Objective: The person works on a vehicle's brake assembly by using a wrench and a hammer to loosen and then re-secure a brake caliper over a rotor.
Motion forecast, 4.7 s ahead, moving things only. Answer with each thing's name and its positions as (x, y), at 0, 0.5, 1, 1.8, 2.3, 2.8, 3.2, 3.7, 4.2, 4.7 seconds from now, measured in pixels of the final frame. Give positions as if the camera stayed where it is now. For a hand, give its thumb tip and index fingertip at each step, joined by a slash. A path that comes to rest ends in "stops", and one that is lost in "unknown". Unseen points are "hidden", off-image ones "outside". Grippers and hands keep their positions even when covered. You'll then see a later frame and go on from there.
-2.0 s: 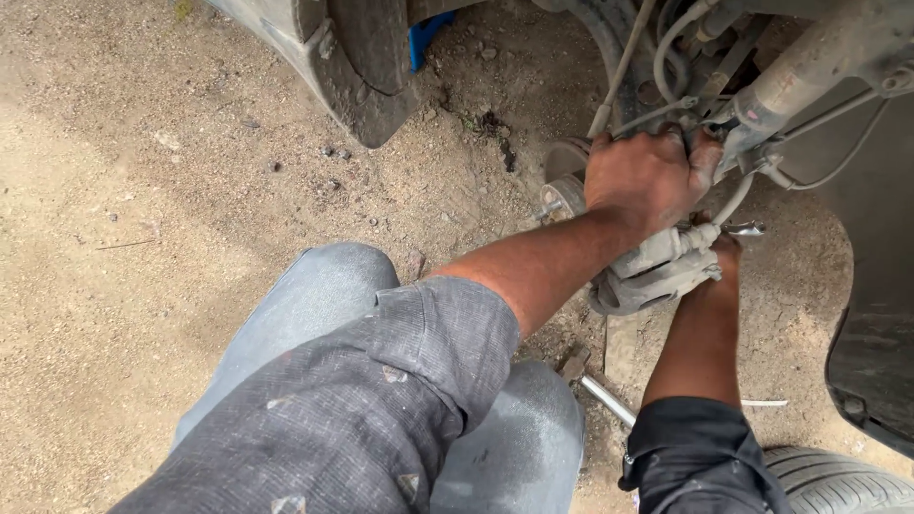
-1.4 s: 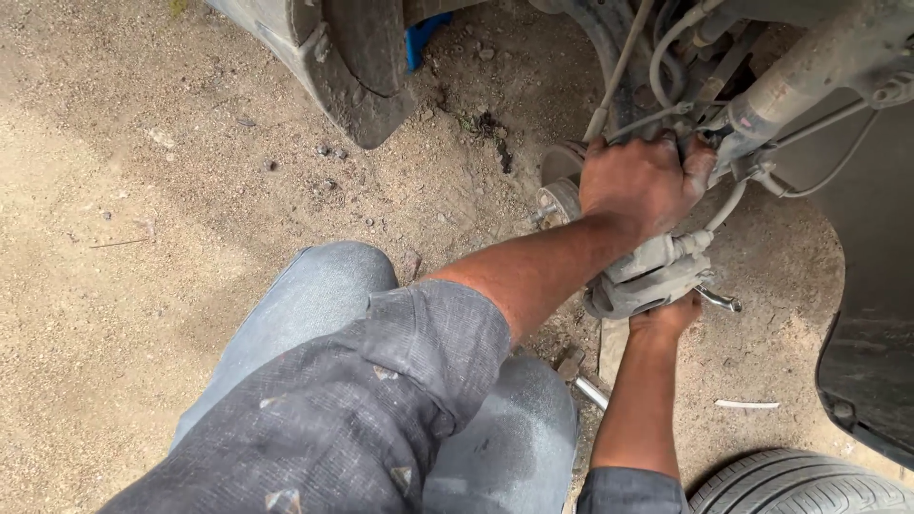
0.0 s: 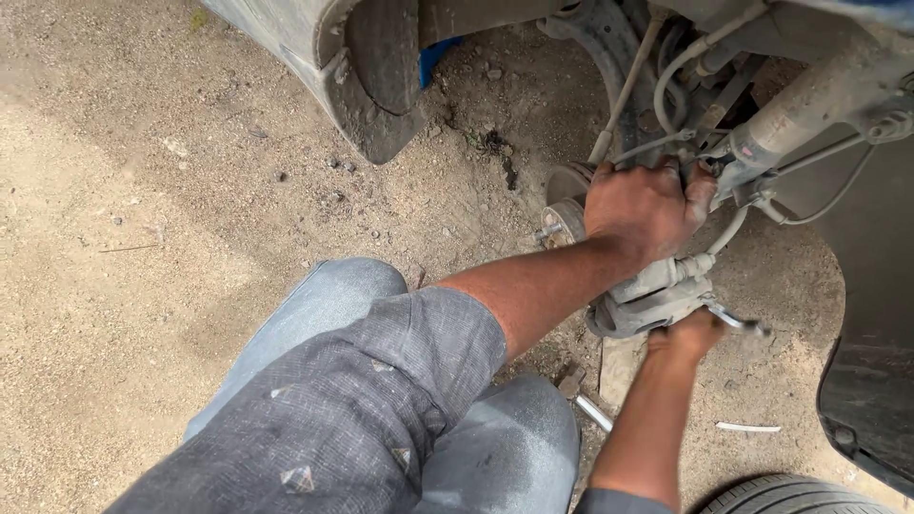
silver ring wrench: (725, 317) (716, 312) (692, 353) (741, 244) (704, 352) (696, 338) (693, 336) (727, 302) (734, 262) (720, 334)
left hand: (712, 180)/(661, 221) (711, 177)/(669, 201) (712, 171)/(664, 211) (714, 172)/(665, 217) (710, 172)/(658, 214) (709, 172)/(658, 209) (708, 168)/(657, 212) (709, 171)/(656, 217) (711, 178)/(666, 211) (714, 178)/(658, 221)
right hand: (708, 298)/(699, 286) (703, 287)/(689, 268) (678, 319)/(668, 323) (719, 245)/(708, 237) (698, 322)/(687, 308) (686, 314)/(672, 302) (682, 318)/(669, 302) (706, 291)/(707, 285) (717, 249)/(708, 243) (692, 311)/(688, 314)

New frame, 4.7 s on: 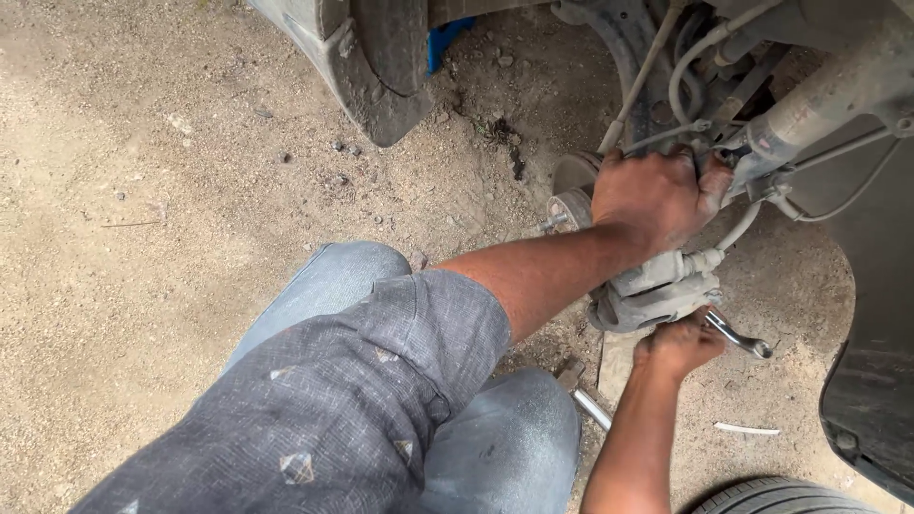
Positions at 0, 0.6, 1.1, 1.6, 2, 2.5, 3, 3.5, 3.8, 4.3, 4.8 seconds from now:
silver ring wrench: (725, 330) (720, 328) (738, 280) (693, 347) (714, 329) (730, 290) (709, 345) (742, 248) (691, 354) (737, 306) (720, 319)
left hand: (731, 166)/(669, 210) (731, 166)/(673, 203) (726, 164)/(680, 198) (731, 170)/(673, 207) (731, 166)/(677, 201) (730, 168)/(682, 201) (724, 172)/(676, 202) (722, 166)/(685, 194) (726, 165)/(681, 200) (723, 165)/(678, 197) (729, 165)/(677, 208)
right hand: (698, 305)/(693, 308) (704, 300)/(704, 300) (709, 268)/(698, 260) (682, 315)/(670, 309) (698, 300)/(687, 286) (708, 279)/(692, 256) (687, 318)/(677, 306) (718, 255)/(706, 240) (678, 314)/(670, 293) (712, 279)/(697, 268) (700, 298)/(691, 271)

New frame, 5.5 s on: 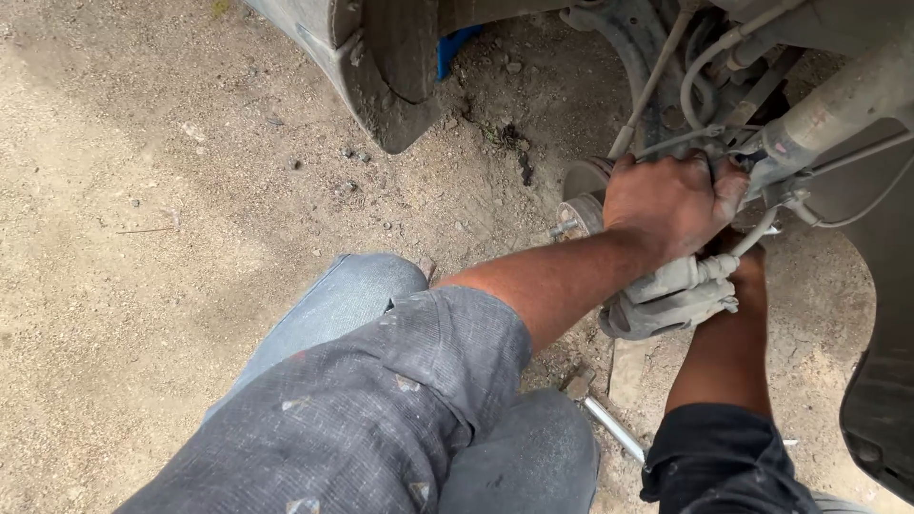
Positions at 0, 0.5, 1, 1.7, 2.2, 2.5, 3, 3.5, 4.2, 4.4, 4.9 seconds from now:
silver ring wrench: (768, 230) (705, 363) (731, 343) (718, 335) (687, 276) (708, 271) (727, 283) (715, 335) (744, 325) (748, 320) (748, 253)
left hand: (744, 170)/(688, 202) (739, 165)/(684, 197) (744, 168)/(684, 208) (743, 152)/(691, 178) (715, 103)/(664, 116) (730, 115)/(679, 118) (766, 154)/(704, 155) (777, 155)/(701, 176) (768, 153)/(707, 171) (768, 153)/(705, 170) (775, 157)/(699, 186)
right hand: (737, 251)/(727, 239) (700, 335)/(691, 309) (715, 318)/(708, 299) (671, 278)/(675, 263) (679, 264)/(668, 261) (704, 252)/(685, 255) (717, 268)/(706, 264) (714, 307)/(696, 303) (734, 293)/(717, 298) (736, 290)/(721, 293) (715, 248)/(707, 243)

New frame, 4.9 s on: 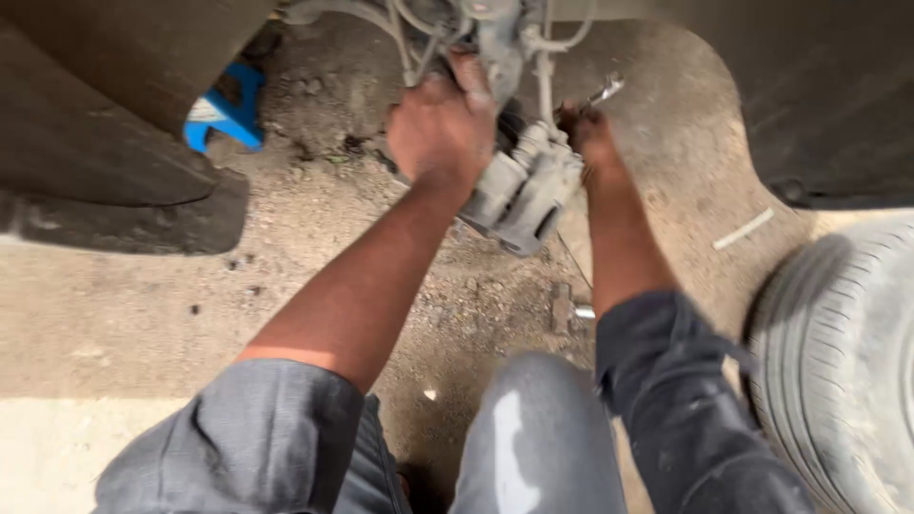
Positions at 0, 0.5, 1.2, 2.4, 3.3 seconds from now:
silver ring wrench: (594, 99) (613, 171) (598, 101) (621, 185) (610, 150)
right hand: (566, 117)/(559, 116) (586, 157)/(582, 162) (571, 101)/(567, 112) (586, 166)/(580, 165) (581, 148)/(574, 150)

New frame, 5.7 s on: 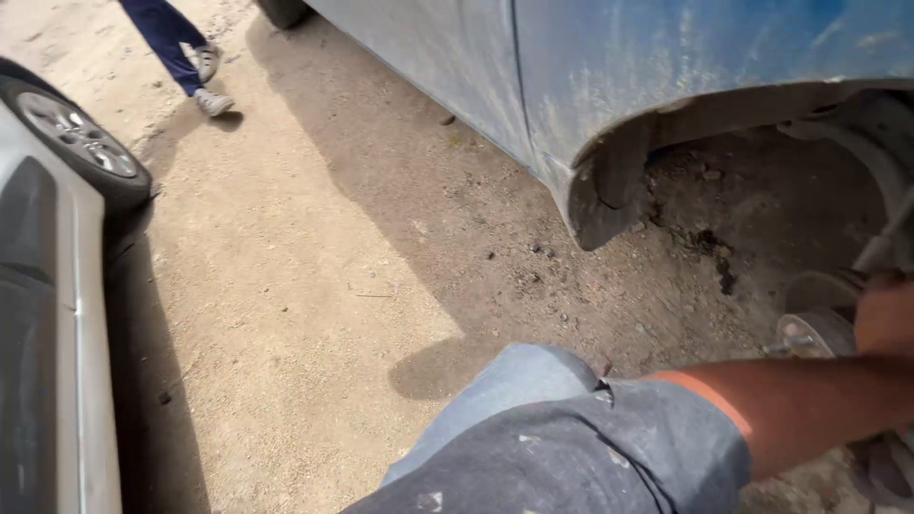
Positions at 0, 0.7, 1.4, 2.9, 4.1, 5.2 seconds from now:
silver ring wrench: (0, 0) outside outside (761, 427) (717, 458) outside
left hand: outside outside/(863, 237) outside/(860, 250) outside/(862, 259) outside/(864, 258) outside/(843, 257)
right hand: (822, 264)/(799, 259) outside/(897, 326) (913, 349)/(890, 325) (903, 324)/(847, 318) (715, 415)/(732, 414) outside

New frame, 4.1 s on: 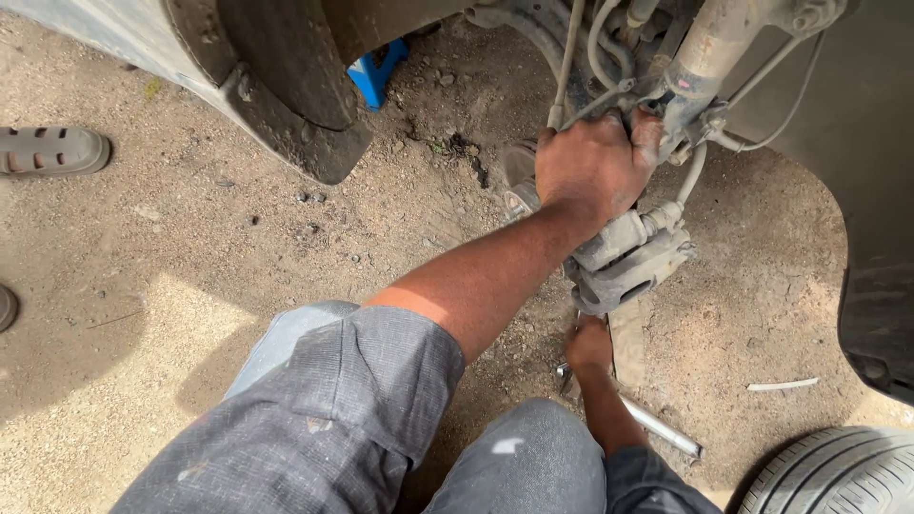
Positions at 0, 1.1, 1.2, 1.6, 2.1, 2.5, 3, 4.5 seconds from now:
silver ring wrench: (567, 366) (789, 378) (792, 363) (736, 297) (713, 281) (710, 284) (703, 286) (701, 264)
left hand: (655, 111)/(615, 166) (644, 124)/(603, 169) (640, 123)/(599, 169) (641, 125)/(597, 166) (639, 119)/(599, 161) (637, 115)/(602, 161) (638, 114)/(601, 158) (640, 117)/(603, 168)
right hand: (567, 325)/(580, 319) (801, 362)/(774, 330) (810, 345)/(775, 319) (700, 253)/(678, 254) (673, 243)/(654, 226) (681, 253)/(659, 235) (669, 265)/(661, 250) (674, 248)/(667, 242)

